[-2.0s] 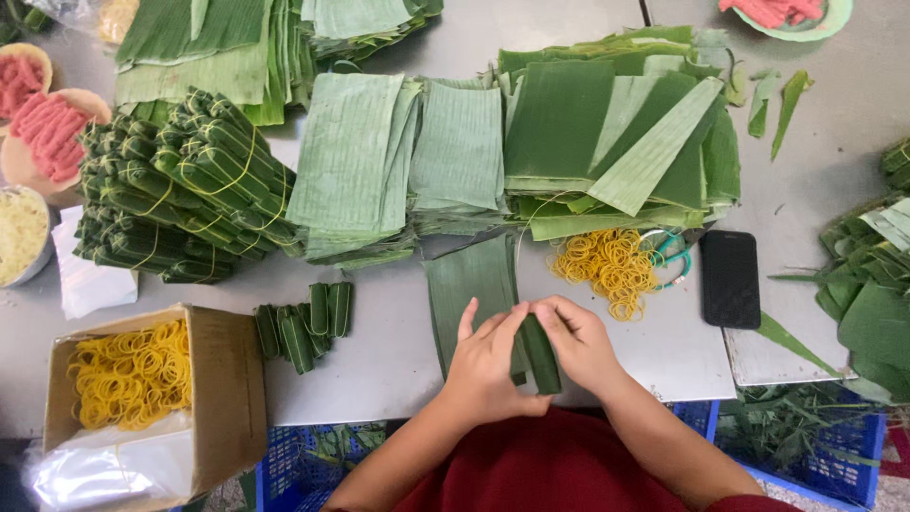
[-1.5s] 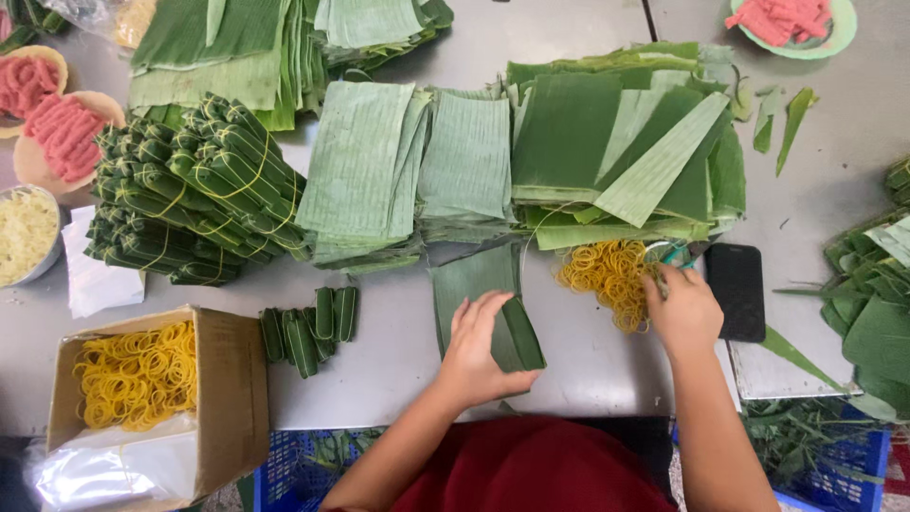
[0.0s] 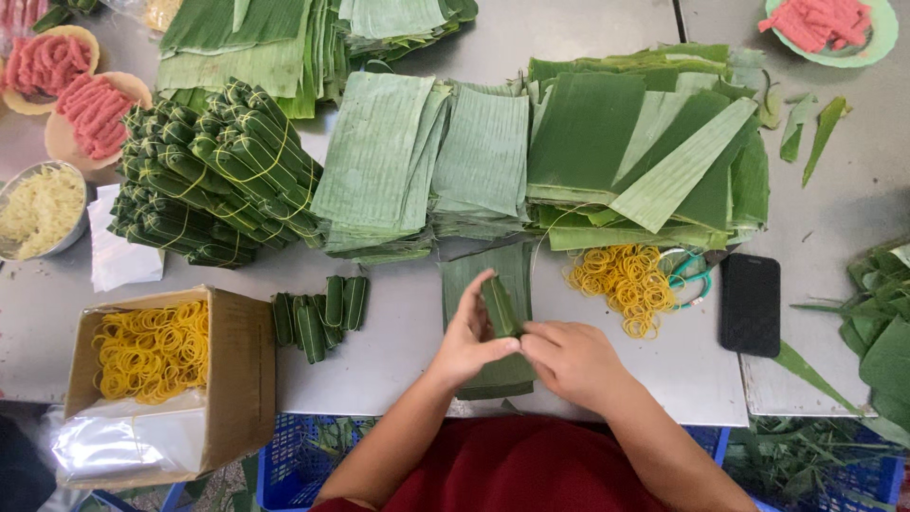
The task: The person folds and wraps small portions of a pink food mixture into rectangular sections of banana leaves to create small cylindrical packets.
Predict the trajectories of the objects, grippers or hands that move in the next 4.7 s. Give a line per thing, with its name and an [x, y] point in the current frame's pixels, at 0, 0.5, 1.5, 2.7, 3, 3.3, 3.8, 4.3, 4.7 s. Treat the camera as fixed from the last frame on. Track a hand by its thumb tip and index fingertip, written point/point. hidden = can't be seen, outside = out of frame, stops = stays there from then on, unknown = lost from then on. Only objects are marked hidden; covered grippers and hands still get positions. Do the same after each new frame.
rolled banana leaf packet: [499, 309] [495, 348] [394, 345] [336, 300] stops
pale tapered banana leaf strip: [682, 168] [682, 168] [682, 168] [697, 140] [644, 145] [555, 161] [467, 207] [571, 283] [536, 214]
dark rectangular banana leaf piece: [583, 132] [583, 132] [583, 132] [583, 132] [583, 132] [583, 132] [583, 132] [583, 132] [627, 101]
left hand: [511, 345]/[488, 279] [531, 371]/[469, 319] [394, 385]/[378, 316] [611, 193]/[622, 171] [663, 184]/[672, 172] [574, 157]/[604, 155] [456, 182]/[470, 166] [569, 289]/[585, 275] [547, 210]/[556, 184]
right hand: [530, 357]/[527, 343] [550, 330]/[524, 302] [515, 341]/[505, 343] [690, 205]/[694, 174] [670, 223]/[680, 194] [594, 265]/[592, 239] [730, 457]/[750, 448] [603, 176]/[620, 140] [658, 146]/[656, 133]

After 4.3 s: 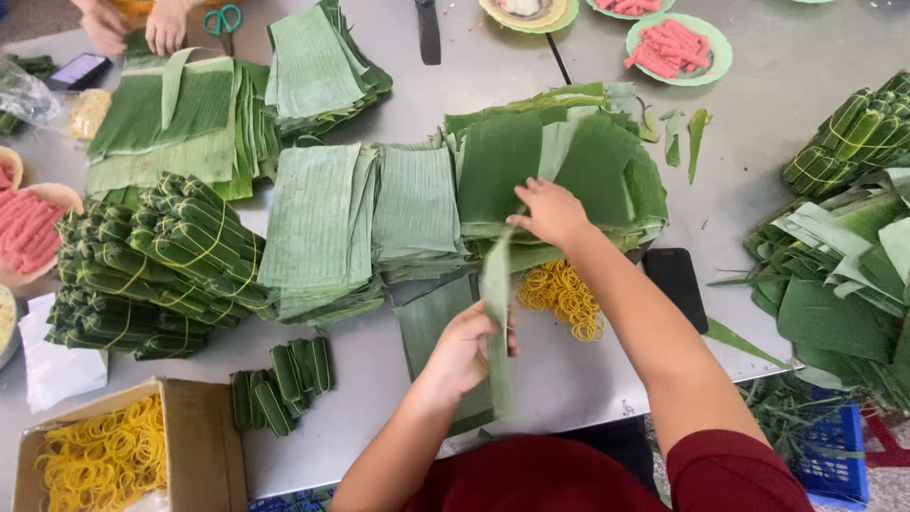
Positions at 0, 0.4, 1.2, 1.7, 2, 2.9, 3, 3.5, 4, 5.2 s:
pale tapered banana leaf strip: [496, 313] [455, 256] [377, 244] hidden hidden hidden hidden hidden hidden hidden
dark rectangular banana leaf piece: [499, 165] [511, 153] [330, 218] [396, 174] [281, 230] [472, 300] [502, 312] [461, 400] [459, 383] [461, 360]
dark triangular banana leaf piece: [597, 168] [597, 168] [550, 160] [540, 192] [572, 168] [574, 180] stops
left hand: [495, 318]/[507, 303] [461, 252]/[467, 228] [384, 213]/[387, 204] [437, 211]/[454, 213] [324, 256]/[337, 240] [453, 309]/[490, 313] [501, 349]/[518, 341] [455, 350]/[480, 351] [457, 405]/[453, 394] outside
right hand: [509, 216]/[516, 184] [544, 185]/[540, 174] [607, 208]/[600, 197] [564, 227]/[535, 201] [533, 223]/[540, 187] [565, 339]/[544, 335] [508, 340]/[505, 312] [484, 451]/[445, 431] [460, 384]/[448, 375] [475, 419]/[448, 395]

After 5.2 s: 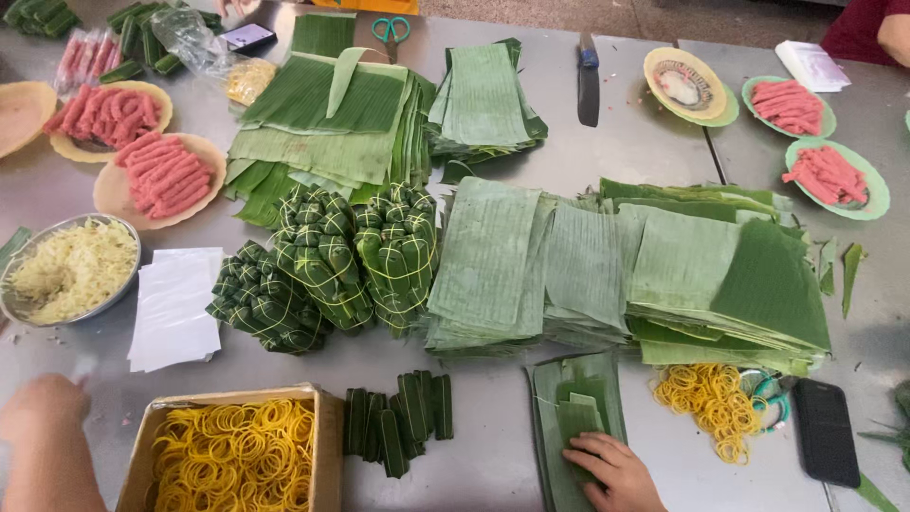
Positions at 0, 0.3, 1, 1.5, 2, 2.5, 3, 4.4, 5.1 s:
dark rectangular banana leaf piece: [580, 415] [577, 406] [567, 391] [588, 399] [579, 398] [582, 395] [583, 415] stops
banana leaf wrapper: [576, 427] [576, 427] [576, 427] [576, 427] [576, 427] [576, 427] [576, 427] [600, 436] [599, 427]
plastic-wrapped pink meat stick: [209, 370] [243, 344] [575, 420] [603, 440] hidden hidden hidden hidden hidden
left hand: [71, 371]/[61, 374] [224, 337]/[218, 341] [536, 411]/[543, 408] [583, 450]/[579, 435] [572, 439]/[570, 425] [577, 464]/[578, 447] [580, 511]/[582, 476] [578, 511]/[577, 484] [573, 504]/[576, 479]
right hand: [590, 483]/[568, 451] [581, 468]/[560, 438] [595, 424]/[592, 439] [603, 460]/[599, 437] [596, 448]/[591, 425] [589, 435]/[583, 410] [598, 456]/[587, 431] outside/[588, 435] [622, 502]/[588, 431]

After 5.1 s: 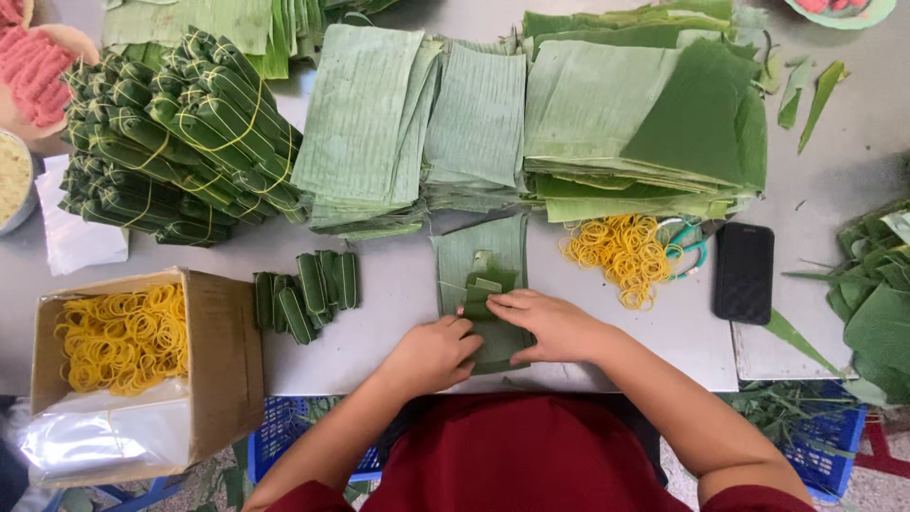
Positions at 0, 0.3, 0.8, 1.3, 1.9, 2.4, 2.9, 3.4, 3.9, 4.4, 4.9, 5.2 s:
banana leaf wrapper: [482, 296] [481, 295] [481, 293] [480, 291] [478, 259] [495, 280] [494, 303] [503, 306] [506, 308] [516, 339] [529, 337] [543, 341]
left hand: [469, 366]/[473, 345] [467, 364]/[473, 348] [473, 301]/[471, 295] [478, 303]/[475, 287] [473, 268]/[473, 252] [503, 289]/[501, 265] [510, 312]/[502, 293] [516, 318]/[511, 276] [505, 348]/[504, 279] [484, 328]/[529, 316] [515, 379]/[525, 298] [531, 385]/[530, 299]
right hand: [518, 363]/[490, 302] [516, 364]/[488, 304] [491, 310]/[495, 290] [487, 307]/[484, 285] [488, 281]/[484, 260] [509, 277]/[501, 245] [716, 271]/[749, 259] [509, 356]/[504, 303] [505, 348]/[504, 291] [494, 335]/[491, 323] [537, 299]/[526, 296] [545, 297]/[538, 301]

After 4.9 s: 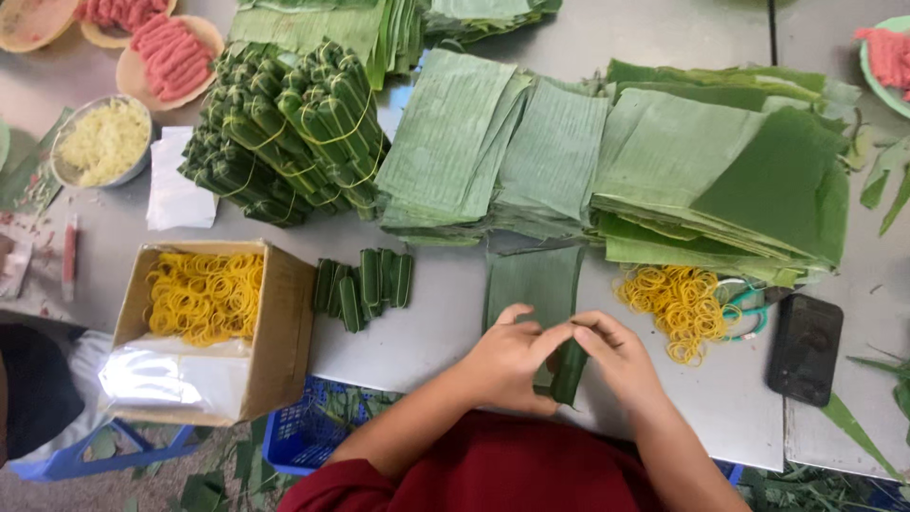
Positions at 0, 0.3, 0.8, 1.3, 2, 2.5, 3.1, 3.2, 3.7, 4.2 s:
banana leaf wrapper: [570, 367] [582, 374] [558, 347] [565, 346] [569, 339] [558, 362] [556, 333] [557, 340] [539, 332] [562, 335]
yellow rubber band: hidden hidden hidden hidden [613, 318] [583, 331] [552, 330] [553, 336] [537, 331] [555, 334]
left hand: [553, 404]/[576, 326] [568, 413]/[581, 327] [562, 388]/[555, 306] [561, 382]/[555, 304] [567, 380]/[566, 306] [544, 391]/[562, 325] [548, 364]/[556, 301] [540, 370]/[563, 308] [553, 350]/[515, 294] [570, 383]/[564, 299]
right hand: [584, 332]/[572, 327] [590, 331]/[583, 334] [697, 304]/[707, 307] [717, 307]/[724, 302] [621, 326]/[621, 320] [606, 316]/[608, 335] [555, 377]/[555, 383] [555, 379]/[559, 384] [633, 353]/[583, 336] [564, 359]/[553, 330]

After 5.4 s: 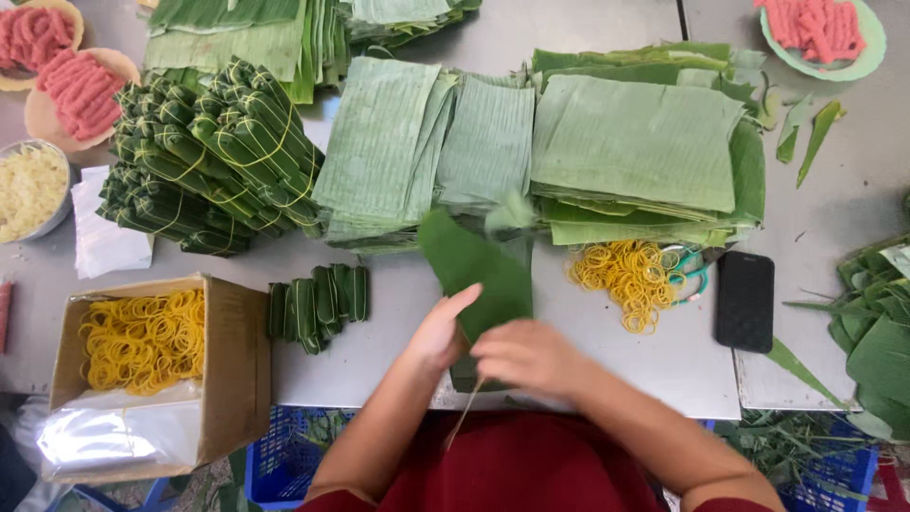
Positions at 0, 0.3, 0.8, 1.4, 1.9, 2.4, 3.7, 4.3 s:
dark triangular banana leaf piece: [476, 273] [359, 261] [536, 348] [505, 336] [497, 333] [475, 260] [507, 410] [502, 301]
pale banana leaf sheet: [633, 142] [633, 142] [633, 142] [633, 142] [643, 154] [537, 253] [705, 148] [705, 148]
left hand: [468, 286]/[487, 279] [389, 259]/[406, 263] [528, 326]/[517, 322] [509, 312]/[525, 313] [493, 310]/[528, 310] [499, 267]/[515, 262] [519, 370]/[515, 365] [139, 264]/[128, 243]
right hand: [491, 375]/[483, 365] [547, 425]/[560, 417] [553, 350]/[540, 335] [529, 369]/[515, 325] [611, 188]/[616, 180] [599, 290]/[575, 259] [523, 359]/[535, 345] [503, 351]/[479, 329]

